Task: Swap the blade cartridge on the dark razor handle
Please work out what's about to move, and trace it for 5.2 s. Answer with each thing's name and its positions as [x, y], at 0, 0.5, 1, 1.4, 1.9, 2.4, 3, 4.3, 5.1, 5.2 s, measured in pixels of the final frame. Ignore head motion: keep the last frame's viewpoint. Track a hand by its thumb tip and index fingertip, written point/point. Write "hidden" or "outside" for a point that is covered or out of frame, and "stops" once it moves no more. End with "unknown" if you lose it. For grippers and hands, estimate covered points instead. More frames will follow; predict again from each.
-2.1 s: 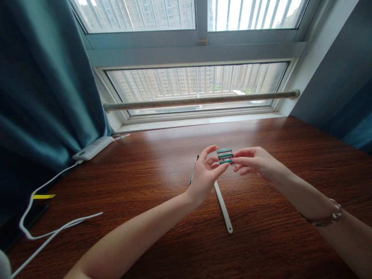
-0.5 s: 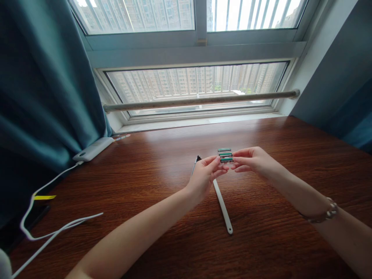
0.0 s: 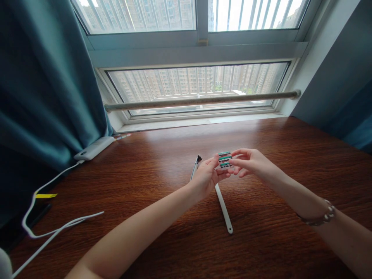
clear plastic tray of blade cartridges: [225, 161] [227, 163] [231, 169] [231, 169] [231, 170] [231, 169] [247, 171] stops
black and green blade cartridge: [224, 153] [226, 155] [229, 160] [229, 160] [229, 162] [229, 160] [235, 160] [210, 179] [205, 180] [205, 180]
white toothbrush: [223, 204] [223, 204] [223, 204] [223, 204] [223, 204] [223, 204] [223, 204] [223, 204] [229, 185] [231, 185]
left hand: [218, 153]/[230, 157] [221, 154]/[231, 159] [226, 161]/[237, 165] [225, 160]/[236, 165] [226, 162]/[236, 166] [227, 163]/[234, 167] [238, 178]/[239, 181] [207, 181]/[213, 175] [205, 186]/[204, 173] [206, 188]/[205, 174]
right hand: [228, 161]/[229, 158] [228, 157]/[228, 155] [231, 161]/[228, 160] [231, 161]/[229, 161] [231, 164]/[229, 162] [230, 160]/[229, 161] [235, 159]/[235, 160] [216, 182]/[217, 171] [236, 192]/[226, 187] [236, 189]/[229, 192]

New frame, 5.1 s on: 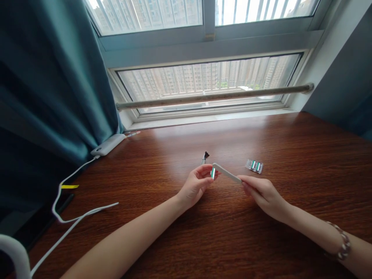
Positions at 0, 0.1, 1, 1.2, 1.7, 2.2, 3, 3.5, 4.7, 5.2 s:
black and green blade cartridge: [213, 174] [214, 174] [216, 201] [216, 201] [217, 181] [212, 176] [214, 175] [217, 176] [211, 172] [210, 173]
white toothbrush: [237, 179] [239, 179] [239, 180] [238, 180] [240, 182] [238, 185] [238, 187] [239, 180] [238, 181] [238, 185]
left hand: [214, 180]/[213, 167] [215, 181]/[214, 168] [213, 174]/[214, 174] [226, 209]/[215, 195] [220, 192]/[213, 170] [215, 185]/[203, 162] [216, 185]/[215, 171] [217, 183]/[216, 170] [214, 178]/[212, 165] [214, 182]/[213, 166]
right hand: [244, 186]/[235, 181] [245, 183]/[237, 186] [242, 184]/[239, 189] [241, 185]/[239, 191] [243, 187]/[241, 192] [241, 190]/[241, 197] [241, 191]/[243, 198] [241, 185]/[241, 191] [242, 185]/[238, 188] [241, 189]/[237, 193]

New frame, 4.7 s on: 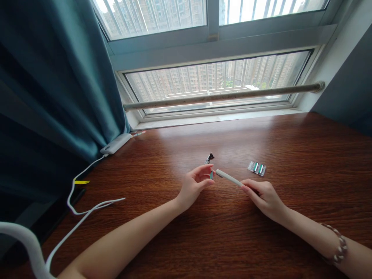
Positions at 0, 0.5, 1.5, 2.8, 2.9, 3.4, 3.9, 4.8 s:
left hand: [214, 180]/[213, 167] [214, 184]/[214, 168] [217, 187]/[217, 172] [216, 188]/[214, 173] [217, 189]/[215, 173] [216, 186]/[216, 173] [217, 187]/[217, 172] [217, 183]/[220, 177]

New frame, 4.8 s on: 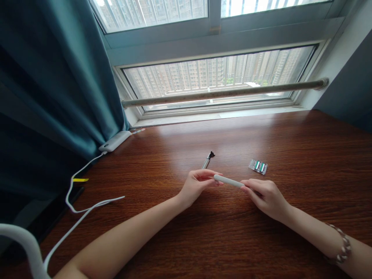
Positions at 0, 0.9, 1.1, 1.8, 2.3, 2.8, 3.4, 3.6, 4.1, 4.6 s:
white toothbrush: [240, 185] [240, 185] [240, 185] [240, 183] [242, 181] [241, 182] [240, 183] [241, 181] [240, 185] [244, 178]
left hand: [219, 182]/[221, 176] [218, 185]/[219, 166] [219, 186]/[219, 167] [220, 183]/[221, 175] [219, 184]/[220, 174] [217, 181]/[218, 171] [217, 182]/[214, 165] [219, 186]/[217, 170] stops
right hand: [244, 188]/[240, 189] [244, 188]/[239, 189] [244, 188]/[239, 189] [245, 187]/[240, 184] [246, 185]/[241, 185] [246, 185]/[240, 186] [244, 187]/[240, 190] [245, 185]/[240, 187] [245, 188]/[240, 190] [249, 181]/[246, 185]

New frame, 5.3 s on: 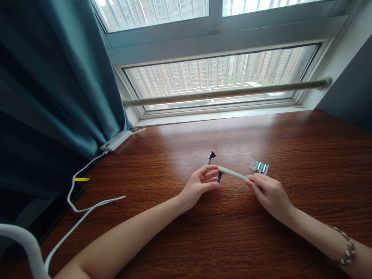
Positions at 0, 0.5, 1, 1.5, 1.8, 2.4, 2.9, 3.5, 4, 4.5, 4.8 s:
black and green blade cartridge: [220, 177] [219, 178] [219, 175] [219, 176] [223, 177] [227, 172] [226, 168] [221, 170] [222, 172] [228, 159] [232, 153]
white toothbrush: [244, 178] [243, 184] [247, 175] [252, 175] [238, 158] stops
left hand: [221, 186]/[219, 169] [221, 190]/[219, 169] [220, 186]/[218, 167] [222, 187]/[220, 170] [225, 186]/[222, 170] [221, 165]/[227, 174] [227, 172]/[229, 178] [222, 173]/[217, 180] [225, 174]/[219, 181] [210, 166]/[204, 168] [212, 160]/[208, 163]
right hand: [248, 184]/[244, 183] [248, 187]/[243, 188] [250, 180]/[244, 174] [252, 178]/[249, 177] [239, 189]/[235, 174] [230, 169]/[222, 163] [230, 166]/[225, 162] [223, 179]/[220, 166] [223, 180]/[221, 169] [232, 158]/[227, 160] [238, 153]/[232, 155]

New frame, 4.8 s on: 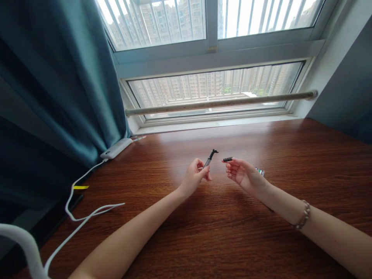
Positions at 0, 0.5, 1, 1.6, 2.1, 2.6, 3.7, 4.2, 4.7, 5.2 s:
clear plastic tray of blade cartridges: [260, 172] [260, 172] [260, 172] [260, 172] [260, 172] [260, 172] [260, 172] [260, 172] [260, 172] [294, 159]
black and green blade cartridge: [227, 160] [229, 161] [228, 170] [228, 172] [228, 173] [227, 173] [225, 174] [222, 169] [215, 165] [226, 167]
dark and silver razor handle: [207, 164] [212, 183] [217, 190] [218, 195] [218, 196] [218, 196] [218, 196] [216, 192] [214, 190] [224, 191]
left hand: [210, 166]/[206, 169] [212, 170]/[222, 182] [218, 177]/[229, 194] [221, 182]/[226, 199] [222, 182]/[224, 198] [221, 181]/[225, 197] [219, 182]/[225, 197] [215, 178]/[223, 193] [213, 172]/[222, 180] [226, 174]/[227, 182]
right hand: [233, 159]/[228, 161] [234, 165]/[226, 159] [235, 176]/[219, 167] [236, 179]/[220, 167] [234, 179]/[221, 168] [233, 180]/[220, 169] [233, 181]/[220, 169] [228, 171]/[220, 163] [257, 179]/[258, 160] [289, 162]/[299, 150]

